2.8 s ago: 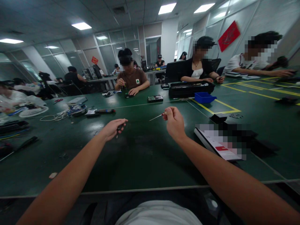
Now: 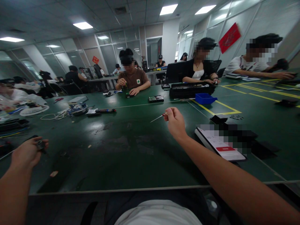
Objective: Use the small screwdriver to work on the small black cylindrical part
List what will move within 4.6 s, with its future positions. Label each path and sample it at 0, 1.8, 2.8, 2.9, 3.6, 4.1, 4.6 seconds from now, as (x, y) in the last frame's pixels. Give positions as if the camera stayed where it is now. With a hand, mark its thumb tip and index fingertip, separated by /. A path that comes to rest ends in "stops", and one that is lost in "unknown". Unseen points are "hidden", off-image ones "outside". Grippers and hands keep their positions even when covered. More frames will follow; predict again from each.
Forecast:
small red-handled screwdriver: (161, 116) (160, 117) (156, 121) (156, 121) (156, 121) (157, 120) (158, 120)
small black cylindrical part: (41, 146) (44, 144) (144, 128) stops
left hand: (42, 146)/(40, 139) (47, 140)/(47, 138) (148, 132)/(149, 126) (148, 132)/(149, 125) stops
right hand: (168, 108)/(165, 112) (167, 109)/(164, 113) (160, 113)/(158, 116) (159, 113)/(158, 117) (158, 115)/(158, 118) (160, 113)/(159, 116) (164, 112)/(162, 116)

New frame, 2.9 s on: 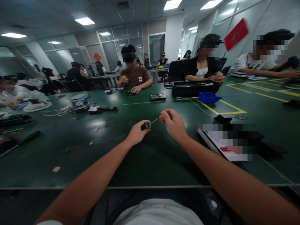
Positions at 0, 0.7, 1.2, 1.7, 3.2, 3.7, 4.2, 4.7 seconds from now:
small black cylindrical part: (145, 126) (146, 127) (145, 126) (146, 126) (147, 127) (153, 131) hidden hidden
small round metal insert: (148, 125) (149, 125) (148, 125) (149, 124) (159, 132) (159, 132) (162, 134) hidden
left hand: (150, 130)/(151, 123) (150, 129)/(151, 122) (150, 129)/(151, 121) (150, 128)/(151, 121) (153, 129)/(152, 127) (157, 133)/(159, 131) (161, 135)/(163, 131) (162, 135)/(162, 133)

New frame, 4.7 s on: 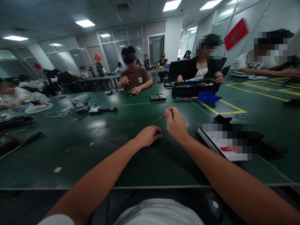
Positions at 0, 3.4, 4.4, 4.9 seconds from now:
small red-handled screwdriver: (162, 117) (161, 117) (155, 120) (157, 121)
small black cylindrical part: hidden (72, 128) (144, 126) (144, 126)
left hand: (162, 136)/(162, 133) (78, 126)/(73, 123) (148, 129)/(149, 124) (149, 130)/(149, 124)
right hand: (167, 110)/(165, 113) (164, 111)/(163, 114) (158, 115)/(157, 117) (158, 117)/(157, 119)

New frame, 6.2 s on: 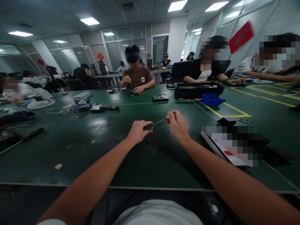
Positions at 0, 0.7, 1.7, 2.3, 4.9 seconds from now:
small red-handled screwdriver: (164, 119) (167, 118) stops
small black cylindrical part: (149, 127) (144, 119) (156, 127) (116, 122) hidden
small round metal insert: (151, 127) (159, 131) hidden hidden hidden
left hand: (152, 131)/(153, 124) (149, 121)/(148, 117) (160, 131)/(159, 130) (122, 116)/(122, 116) unknown
right hand: (169, 112)/(167, 115) (172, 110)/(170, 113) (177, 108)/(174, 111) (176, 108)/(173, 111) (174, 108)/(171, 112)

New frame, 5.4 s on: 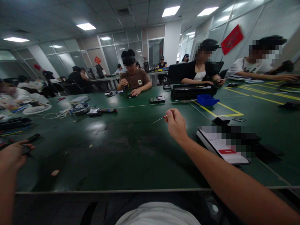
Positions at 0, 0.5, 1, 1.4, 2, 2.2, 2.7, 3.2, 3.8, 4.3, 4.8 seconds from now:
small red-handled screwdriver: (163, 119) (162, 119) (162, 119) (162, 120) (158, 121) (157, 122) (159, 121) stops
right hand: (168, 111)/(166, 114) (168, 111)/(165, 114) (166, 111)/(165, 114) (164, 112)/(163, 117) (159, 116)/(159, 118) (158, 117)/(159, 121) (162, 115)/(162, 116) (165, 113)/(164, 116) (161, 116)/(161, 119) (166, 113)/(164, 117) (164, 114)/(162, 118)

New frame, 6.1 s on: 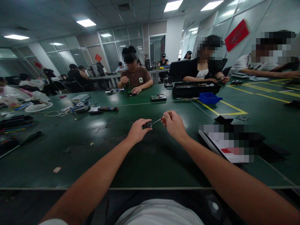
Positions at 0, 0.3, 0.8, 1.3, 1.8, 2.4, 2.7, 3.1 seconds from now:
small red-handled screwdriver: (160, 119) (161, 119) (161, 119) (161, 118) (164, 117) (169, 112) stops
small black cylindrical part: (147, 125) (147, 125) (148, 125) (149, 127) (149, 126) (154, 126) (154, 127) (154, 129)
small round metal insert: (150, 124) (150, 124) (151, 124) (152, 126) (156, 131) (156, 131) (167, 133) hidden
left hand: (151, 129)/(152, 120) (151, 129)/(152, 120) (151, 129)/(153, 120) (152, 130)/(154, 122) (153, 129)/(154, 120) (162, 127)/(158, 127) (168, 135)/(168, 132) (159, 132)/(158, 132)
right hand: (165, 112)/(163, 116) (165, 112)/(164, 115) (165, 113)/(163, 115) (166, 112)/(164, 114) (169, 110)/(168, 113) (175, 107)/(173, 108) stops

